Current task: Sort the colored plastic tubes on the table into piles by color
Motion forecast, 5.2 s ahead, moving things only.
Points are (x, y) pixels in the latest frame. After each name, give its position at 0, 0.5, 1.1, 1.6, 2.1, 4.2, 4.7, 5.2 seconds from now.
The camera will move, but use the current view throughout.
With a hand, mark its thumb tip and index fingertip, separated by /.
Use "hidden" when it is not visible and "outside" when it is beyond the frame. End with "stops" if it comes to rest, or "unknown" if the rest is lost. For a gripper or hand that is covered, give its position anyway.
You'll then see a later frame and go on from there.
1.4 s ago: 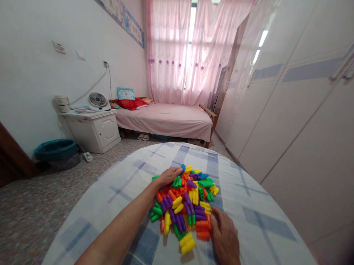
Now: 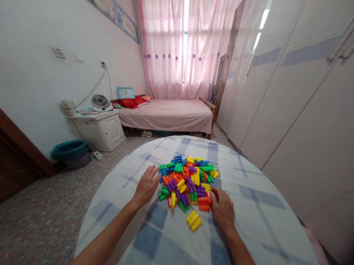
left hand: (160, 175)/(161, 169) (149, 192)/(150, 186) (149, 210)/(150, 198) (150, 242)/(154, 227) (151, 244)/(153, 226) outside outside outside/(87, 248)
right hand: (213, 193)/(210, 189) (213, 190)/(211, 187) (243, 256)/(240, 238) (242, 260)/(239, 241) (232, 255)/(234, 233) unknown

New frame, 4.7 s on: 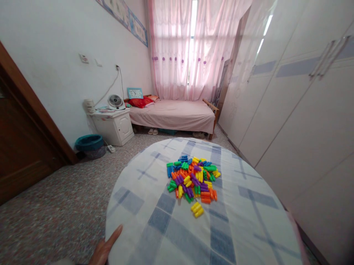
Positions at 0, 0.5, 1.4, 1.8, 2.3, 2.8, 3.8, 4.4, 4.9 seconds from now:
long blue double tube block: hidden hidden hidden hidden hidden (177, 175) (176, 173) (160, 168) (153, 170)
left hand: (121, 228)/(123, 226) (133, 215)/(128, 200) (175, 168)/(177, 166) (180, 168)/(182, 166) (177, 165)/(181, 164) (187, 158)/(189, 159) (176, 180)/(175, 174) (156, 168)/(157, 169) (175, 171)/(178, 169)

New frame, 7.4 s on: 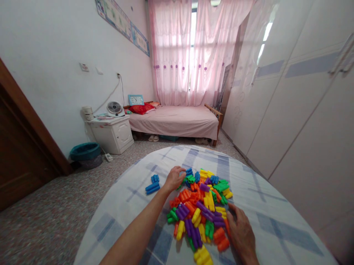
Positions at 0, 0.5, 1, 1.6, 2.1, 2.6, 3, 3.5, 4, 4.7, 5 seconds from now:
blue double tube block: (189, 172) (187, 167) (148, 173) (146, 180) stops
blue tube block: (197, 177) (197, 177) (197, 177) (197, 177) (198, 174) (190, 170) (154, 179) (150, 180) stops
short green double tube block: (177, 185) (177, 185) (177, 185) (177, 185) (177, 185) (177, 185) (177, 185) (177, 185) (177, 185) (174, 187) (167, 190)
left hand: (184, 173)/(186, 172) (186, 167)/(188, 169) (152, 177)/(153, 174) (167, 177)/(170, 173) (201, 182)/(203, 180) (186, 171)/(188, 169) (151, 178)/(153, 174) (148, 181)/(147, 175) (176, 190)/(181, 185) (174, 190)/(178, 186) (168, 193)/(173, 187)

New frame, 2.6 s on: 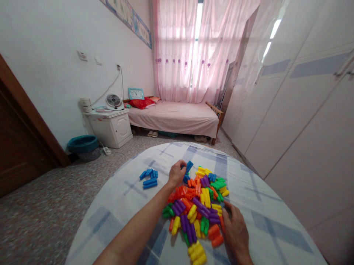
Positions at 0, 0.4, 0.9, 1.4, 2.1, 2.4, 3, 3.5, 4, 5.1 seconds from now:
blue tube block: (188, 167) (151, 174) (147, 175) stops
short green double tube block: (174, 181) (174, 181) (174, 181) (174, 181) (171, 182) (165, 186) (170, 168) stops
long green double tube block: hidden (183, 170) (183, 170) (183, 170) (183, 170) (183, 170) (183, 170) (185, 170) (174, 160) (165, 164)
left hand: (184, 168)/(186, 166) (148, 173)/(151, 169) (145, 176)/(145, 170) (173, 186)/(178, 181) (171, 186)/(176, 182) (165, 188)/(171, 183) (169, 170)/(173, 165) (184, 171)/(185, 167) (174, 163)/(174, 158) (177, 171)/(179, 169)

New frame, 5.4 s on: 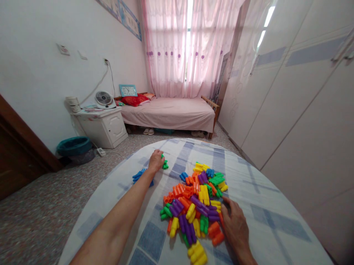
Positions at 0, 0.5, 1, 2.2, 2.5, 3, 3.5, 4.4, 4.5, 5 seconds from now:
small blue tube block: (184, 177) (184, 177) (178, 173) (135, 183) stops
short purple triple tube block: (176, 208) (176, 208) (176, 208) (176, 208) (176, 206) (154, 208) (148, 216) (125, 246) stops
long purple double tube block: (187, 229) (187, 229) (187, 229) (187, 229) (187, 229) (187, 229) (187, 229) (185, 226) (174, 223) (136, 230)
left hand: (163, 158)/(165, 156) (178, 175)/(184, 170) (178, 178)/(181, 171) (161, 195)/(163, 191) (179, 213)/(177, 204) (155, 206)/(156, 203) (152, 225)/(156, 213) (182, 231)/(182, 211) (171, 229)/(170, 209) (135, 235)/(135, 218)

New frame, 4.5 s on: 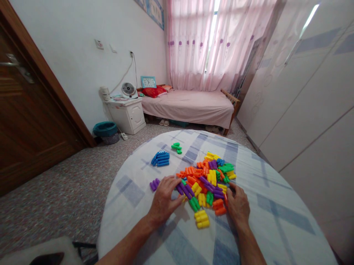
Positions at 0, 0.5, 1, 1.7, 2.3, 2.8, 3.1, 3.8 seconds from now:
long purple double tube block: (185, 190) (155, 191) stops
long purple double tube block: (207, 184) (207, 184) (207, 184) (189, 175) (151, 181) stops
left hand: (182, 196)/(183, 181) (154, 196)/(155, 185) (200, 192)/(204, 183) (185, 178)/(189, 175) (154, 180)/(155, 176) (206, 189)/(210, 186) (222, 195)/(219, 191) (220, 195)/(218, 191)

